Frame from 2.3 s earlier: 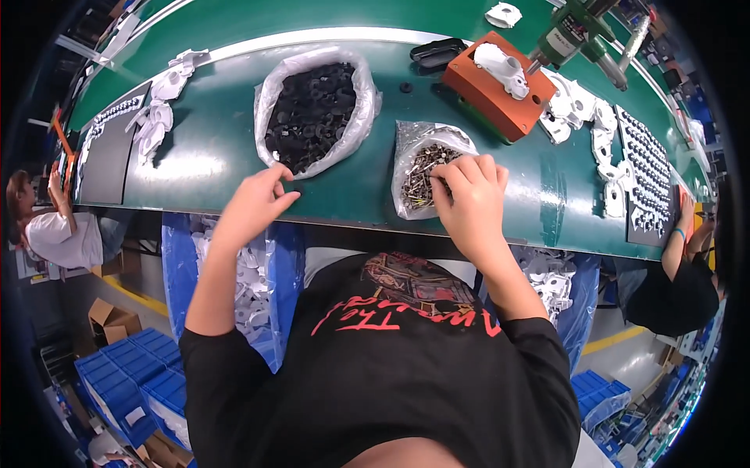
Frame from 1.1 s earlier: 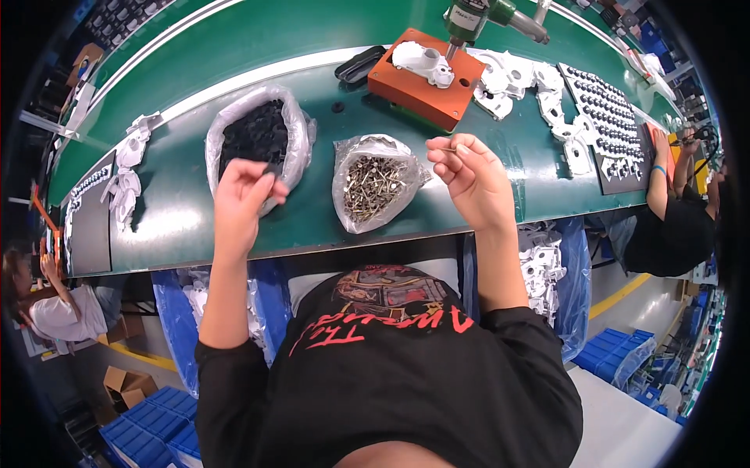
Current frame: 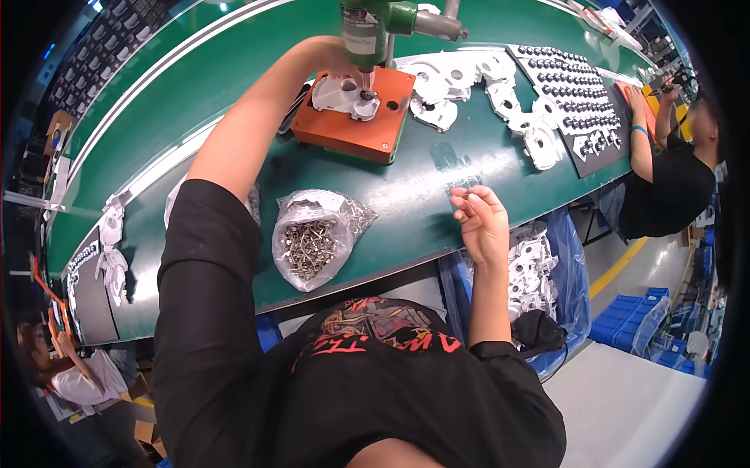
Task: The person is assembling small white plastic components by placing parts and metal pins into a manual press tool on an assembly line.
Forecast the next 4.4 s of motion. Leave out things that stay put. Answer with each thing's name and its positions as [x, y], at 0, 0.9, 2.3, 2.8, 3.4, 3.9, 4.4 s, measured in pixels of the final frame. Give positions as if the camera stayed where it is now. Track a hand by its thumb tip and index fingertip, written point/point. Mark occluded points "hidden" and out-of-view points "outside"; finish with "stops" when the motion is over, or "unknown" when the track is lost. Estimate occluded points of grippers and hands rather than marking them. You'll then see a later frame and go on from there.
metal press lever with red knob: [452, 7] [452, 7] [452, 7] outside [394, 113] outside outside
small metal pin: [458, 194] [373, 88] [370, 95] [370, 95] hidden hidden hidden
left hand: [364, 86]/[360, 77] [355, 146]/[356, 102] [358, 146]/[355, 98] [358, 148]/[355, 97] [354, 148]/[348, 104] [377, 118]/[357, 84] [353, 96]/[355, 70]
right hand: [473, 195]/[470, 187] [377, 86]/[379, 82] [481, 35]/[480, 27] outside [383, 267]/[400, 241] outside [523, 157]/[541, 139]

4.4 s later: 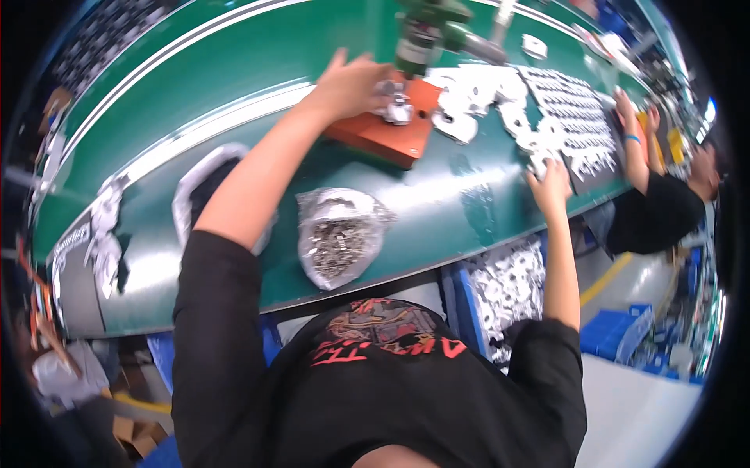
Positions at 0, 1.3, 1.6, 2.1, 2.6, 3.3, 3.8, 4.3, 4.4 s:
white plastic housing assembly: [390, 102] [377, 42] stops
white plastic plate with pegs: [543, 161] [487, 184] [428, 209] [351, 220] [357, 212] [381, 111] [401, 99] [387, 100] [383, 102]
white plastic cover with socket: [105, 260] [108, 257] [103, 260] [309, 221] [327, 219] [373, 110] [394, 92] [379, 94] [376, 96]
left hand: [386, 101]/[390, 76] [108, 273]/[119, 266] [111, 268]/[114, 270] [317, 246]/[317, 246] [339, 256]/[337, 246] [351, 122]/[352, 113] [389, 106]/[389, 97] [379, 124]/[378, 101] [374, 127]/[374, 104]
right hand: [529, 174]/[547, 159] [495, 180]/[493, 164] [437, 200]/[422, 174] [359, 205]/[354, 155] [365, 199]/[352, 168] [356, 248]/[355, 225] [355, 243]/[359, 234] [354, 235]/[355, 222] [352, 234]/[353, 222]

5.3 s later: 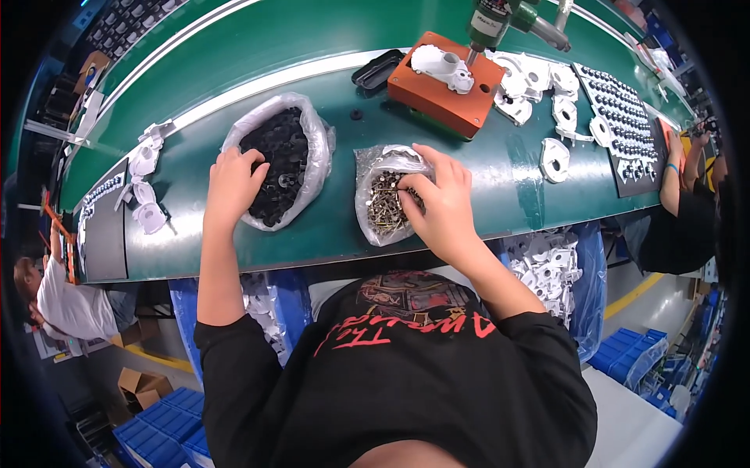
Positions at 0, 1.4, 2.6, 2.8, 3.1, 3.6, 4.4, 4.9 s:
metal press lever with red knob: [564, 13] [564, 13] [564, 13] [564, 13] [564, 13] [564, 13] [550, 50] [539, 76]
small metal pin: hidden [522, 166] [478, 62] [469, 65] [466, 65] [461, 84] [461, 84] hidden
left hand: [262, 165]/[257, 160] [457, 59]/[455, 54] [441, 118]/[449, 73] [441, 120]/[447, 78] [443, 120]/[452, 76] [445, 119]/[454, 74] [466, 131]/[481, 85] [442, 120]/[449, 77]
right hand: [406, 195]/[406, 184] [499, 182]/[504, 176] [473, 66]/[474, 62] [469, 70]/[470, 67] [471, 81]/[468, 72] [581, 40]/[571, 31] unknown

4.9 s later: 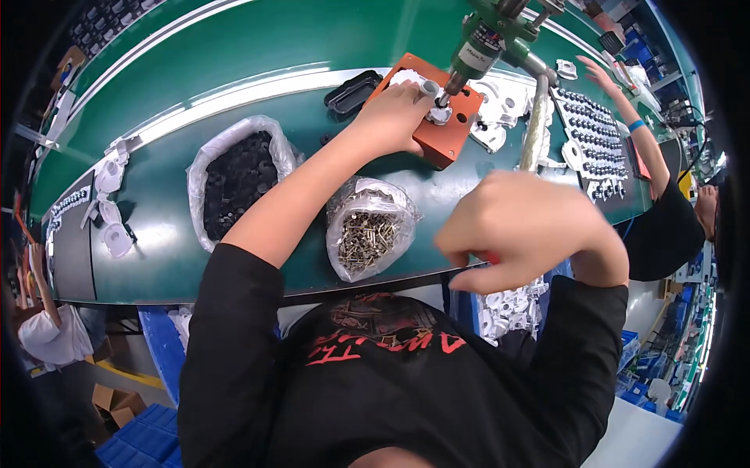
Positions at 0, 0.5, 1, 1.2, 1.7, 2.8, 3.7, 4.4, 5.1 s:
metal press lever with red knob: [536, 131] [582, 41] [572, 44] stops
white plastic plate with pegs: [425, 98] [425, 98] [436, 101] [446, 98] [333, 41] [447, 39] stops
white plastic cover with socket: [423, 88] [423, 88] [435, 88] [443, 86] [327, 34] [445, 43] stops
white plastic plate with pegs: [524, 186] [524, 186] [525, 186] [529, 192] [527, 210] [496, 193] [407, 192] [410, 200] [331, 134]
white plastic cover with socket: [117, 240] [117, 240] [117, 240] [117, 240] [117, 240] [126, 191] [382, 188] [390, 193] [321, 132]
left hand: [415, 147]/[426, 102] [425, 146]/[436, 97] [427, 95]/[425, 73] [439, 94]/[435, 71] [354, 42]/[320, 30] [121, 194]/[116, 186] [358, 227]/[376, 197] [402, 255]/[390, 219] [317, 165]/[303, 143]
right hand: [467, 275]/[486, 250] [609, 43]/[598, 29] [497, 209]/[513, 193] [509, 208]/[527, 194] [524, 215]/[527, 206] [484, 212]/[503, 164] [380, 242]/[428, 159] [396, 227]/[426, 148] [403, 240]/[403, 227]

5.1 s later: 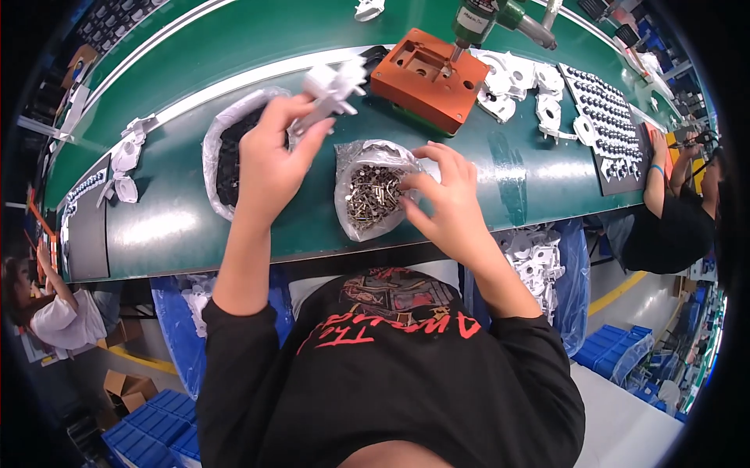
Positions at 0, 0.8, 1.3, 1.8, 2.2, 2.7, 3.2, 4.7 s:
white plastic plate with pegs: [335, 94] [444, 64] [438, 67] [428, 67] stops
white plastic cover with socket: [321, 84] [439, 55] [435, 56] [427, 58] stops
small metal pin: hidden hidden hidden [400, 200] [449, 153] [473, 173] [470, 180] [492, 198]
left hand: [322, 122]/[308, 103] [425, 68]/[425, 59] [417, 72]/[416, 66] [397, 87]/[401, 78] [225, 144]/[221, 138] [240, 169]/[238, 155] [243, 165]/[245, 154] [441, 61]/[443, 58]
right hand: [410, 200]/[409, 185] [400, 195]/[405, 187] [399, 195]/[405, 189] [407, 202]/[411, 194] [465, 155]/[462, 154] [481, 177]/[483, 163] [479, 183]/[476, 173] [496, 198]/[497, 189]

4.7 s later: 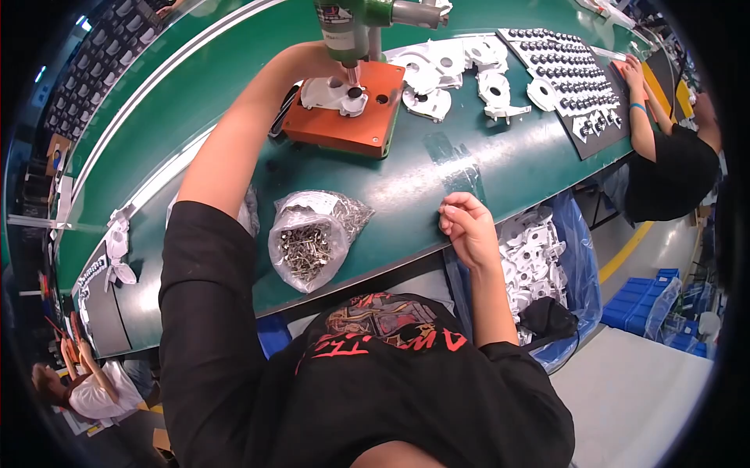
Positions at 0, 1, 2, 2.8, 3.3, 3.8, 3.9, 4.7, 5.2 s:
metal press lever with red knob: outside outside outside [324, 89] outside outside stops
white plastic plate with pegs: [334, 97] [334, 97] [334, 97] [334, 97] [334, 97] [352, 93] [344, 100] [186, 90] [186, 90]
white plastic cover with socket: [329, 89] [329, 89] [329, 89] [329, 89] [329, 89] [350, 83] [344, 95] [198, 91] [198, 91]
white plastic plate with pegs: [506, 112] [506, 112] [506, 112] [506, 112] [506, 112] [506, 115] [496, 124] [483, 153] [469, 147]
small metal pin: [442, 209] [363, 84] [364, 89] hidden hidden hidden hidden hidden hidden
left hand: [353, 81]/[356, 76] [350, 143]/[344, 98] [355, 143]/[349, 102] [351, 146]/[347, 105] [364, 131]/[347, 91] [350, 90]/[353, 71] [352, 87]/[350, 65] [163, 156]/[143, 151] [124, 272]/[119, 264]
right hand: [448, 207]/[447, 197] [366, 83]/[369, 79] outside [414, 265]/[451, 220] unknown

